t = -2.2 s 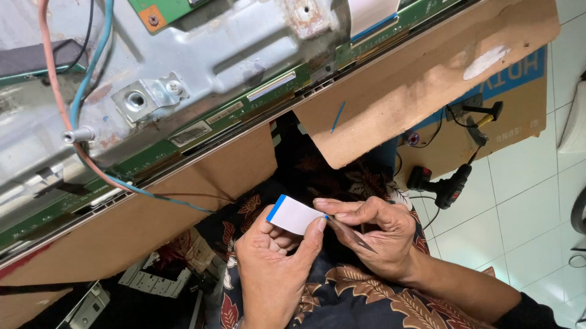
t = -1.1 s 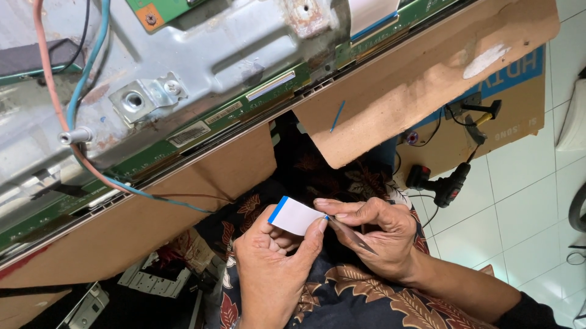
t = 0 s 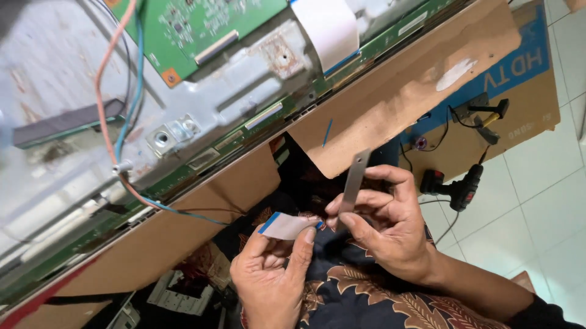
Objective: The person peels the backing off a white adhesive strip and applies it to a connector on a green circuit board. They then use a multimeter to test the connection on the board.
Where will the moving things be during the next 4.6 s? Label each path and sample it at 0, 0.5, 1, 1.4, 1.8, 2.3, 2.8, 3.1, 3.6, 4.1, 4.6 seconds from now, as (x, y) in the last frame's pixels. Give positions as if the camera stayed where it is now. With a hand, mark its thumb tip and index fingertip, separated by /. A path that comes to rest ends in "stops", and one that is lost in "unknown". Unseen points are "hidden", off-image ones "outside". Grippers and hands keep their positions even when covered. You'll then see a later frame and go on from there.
white ribbon cable with blue ends: (288, 227) (274, 211) (280, 209) (282, 210) (281, 206) (277, 216) (273, 211) (274, 209) (278, 207) stops
steel cutter blade: (353, 187) (322, 214) (321, 212) (320, 211) (315, 207) (334, 176) (314, 214) (313, 211) (307, 210) (304, 210) (304, 213)
left hand: (313, 231)/(303, 217) (305, 224)/(277, 199) (308, 223)/(282, 202) (311, 225)/(284, 201) (311, 222)/(281, 194) (304, 223)/(282, 212) (306, 221)/(287, 200) (308, 223)/(288, 198) (314, 225)/(292, 197) stops
right hand: (346, 219)/(365, 178) (330, 211)/(320, 210) (331, 209)/(320, 208) (331, 210)/(322, 208) (332, 211)/(319, 207) (346, 189)/(334, 190) (335, 217)/(324, 206) (329, 205)/(317, 200) (326, 205)/(315, 197) (322, 206)/(312, 200) (322, 208)/(312, 202)

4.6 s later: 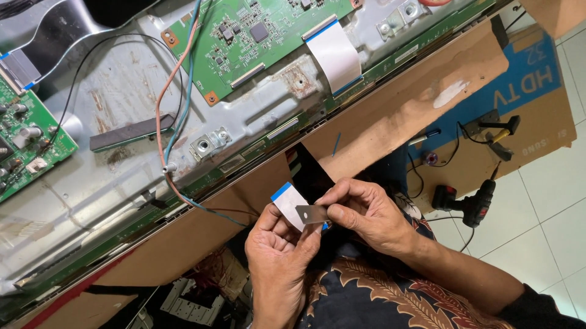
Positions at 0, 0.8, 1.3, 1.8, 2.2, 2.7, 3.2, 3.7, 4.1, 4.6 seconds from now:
white ribbon cable with blue ends: (291, 205) (291, 206) (292, 207) (290, 208) (280, 223) (300, 245) (307, 221) (323, 210) (319, 205) (292, 206)
steel cutter blade: (314, 214) (316, 214) (318, 214) (326, 201) (341, 202) outside outside stops
left hand: (324, 223)/(307, 201) (323, 223)/(306, 201) (323, 223)/(307, 201) (314, 221)/(298, 198) (305, 225)/(295, 213) (286, 230)/(296, 231) (289, 219)/(304, 214) (317, 199)/(317, 206) (315, 199)/(317, 198) (287, 201)/(288, 187)
right hand: (330, 210)/(322, 205) (331, 210)/(326, 206) (333, 211)/(328, 205) (338, 199)/(330, 198) (325, 220)/(334, 214) outside (361, 102)/(349, 100) (319, 157)/(325, 176) (362, 122)/(372, 161) (345, 152)/(336, 151)

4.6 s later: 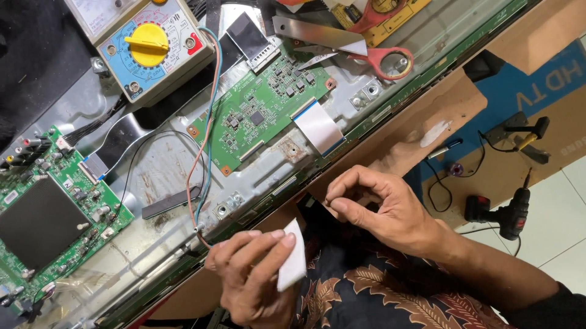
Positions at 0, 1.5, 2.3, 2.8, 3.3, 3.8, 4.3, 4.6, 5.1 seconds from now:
white ribbon cable with blue ends: (293, 256) (274, 184) (276, 187) (277, 188) (275, 190) (275, 185) (274, 181) (267, 176) (265, 174)
left hand: (289, 251)/(289, 240) (275, 181)/(274, 177) (271, 187)/(276, 179) (255, 197)/(281, 184) (255, 197)/(277, 182) (270, 182)/(279, 181) (268, 181)/(278, 177) (273, 189)/(256, 164) (252, 193)/(231, 163)
right hand: (335, 204)/(330, 201) (324, 209)/(323, 201) (324, 209)/(323, 202) (318, 204)/(317, 191) (294, 182)/(304, 173) (315, 198)/(293, 189) (306, 199)/(287, 182) (318, 210)/(312, 179) (331, 205)/(324, 191)

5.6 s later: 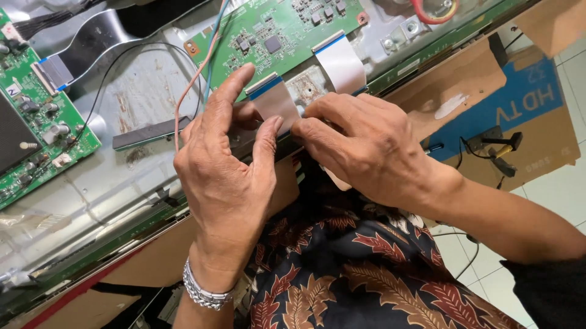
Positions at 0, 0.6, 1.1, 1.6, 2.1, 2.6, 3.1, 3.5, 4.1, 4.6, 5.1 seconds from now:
white ribbon cable with blue ends: (274, 103) (275, 107) (316, 164) (321, 182) (319, 182) (317, 181) (295, 138) (280, 115) (295, 124) (303, 122) (231, 158)
left hand: (274, 120)/(251, 72) (274, 119)/(247, 72) (317, 190)/(321, 175) (321, 200)/(326, 189) (318, 197)/(323, 187) (316, 196)/(322, 186) (291, 154)/(282, 135) (263, 117)/(271, 108) (265, 131)/(288, 120) (275, 126)/(295, 116) (234, 181)/(212, 165)
right hand: (299, 125)/(301, 127) (297, 139)/(304, 128) (360, 151)/(327, 152) (325, 177)/(327, 180) (321, 173)/(325, 181) (320, 172)/(326, 181) (351, 148)/(331, 164) (347, 157)/(330, 170) (358, 144)/(343, 153) (360, 145)/(345, 153) (395, 99)/(390, 95)

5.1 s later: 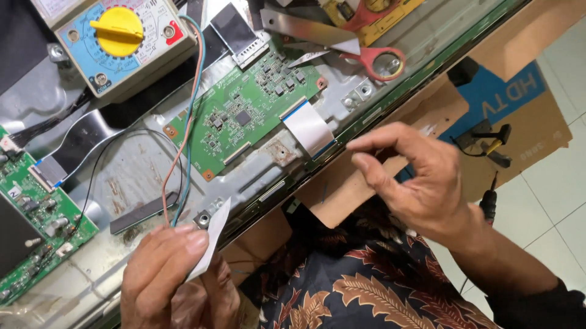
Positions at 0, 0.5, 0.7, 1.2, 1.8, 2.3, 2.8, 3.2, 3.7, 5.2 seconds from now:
white ribbon cable with blue ends: (211, 239) (178, 268) (215, 258) (279, 230) (282, 230) (281, 230) (267, 233) (263, 182) (267, 182) (268, 179)
steel cutter blade: (311, 31) (296, 16) (317, 24) (290, 184) (286, 190) (292, 189) (390, 125) (354, 175) (310, 59) (328, 70)
left hand: (216, 261)/(195, 250) (180, 282)/(167, 273) (219, 284)/(203, 264) (273, 246)/(277, 234) (275, 243)/(278, 230) (273, 242)/(278, 231) (266, 240)/(268, 232) (259, 184)/(254, 176) (258, 185)/(253, 177) (263, 184)/(259, 178)
right hand: (358, 158)/(354, 151) (336, 32)/(335, 7) (335, 41)/(336, 39) (290, 181)/(285, 172) (287, 181)/(284, 175) (287, 179)/(285, 173) (332, 156)/(335, 149) (339, 202)/(341, 194) (329, 62)/(333, 57) (340, 169)/(339, 153)

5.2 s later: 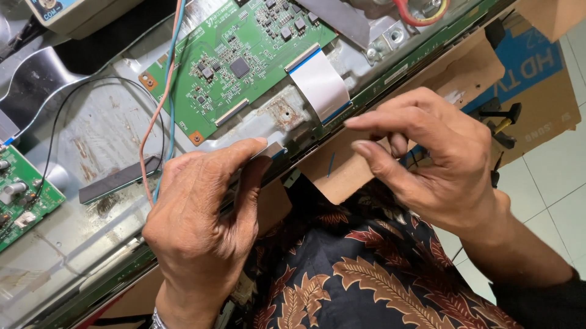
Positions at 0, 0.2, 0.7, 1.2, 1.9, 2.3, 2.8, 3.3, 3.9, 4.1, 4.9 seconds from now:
white ribbon cable with blue ends: (267, 152) (265, 152) (261, 155) (269, 157) (256, 154) (257, 152) (259, 155) (256, 153) (258, 154) stops
left hand: (261, 158)/(257, 150) (265, 163)/(259, 142) (261, 157)/(260, 136) (267, 160)/(271, 144) (244, 163)/(244, 129) (252, 160)/(246, 131) (253, 164)/(247, 138) (246, 169)/(246, 141) (254, 168)/(243, 143) (256, 167)/(239, 135) (256, 171)/(248, 146)
right hand: (354, 142)/(354, 123) (325, 146)/(321, 116) (314, 170)/(308, 141) (328, 162)/(319, 139) (275, 153)/(287, 146) (272, 155)/(286, 148) (277, 155)/(283, 145) (272, 151)/(290, 140) (304, 140)/(311, 135) (307, 168)/(306, 151) (302, 157)/(307, 158)

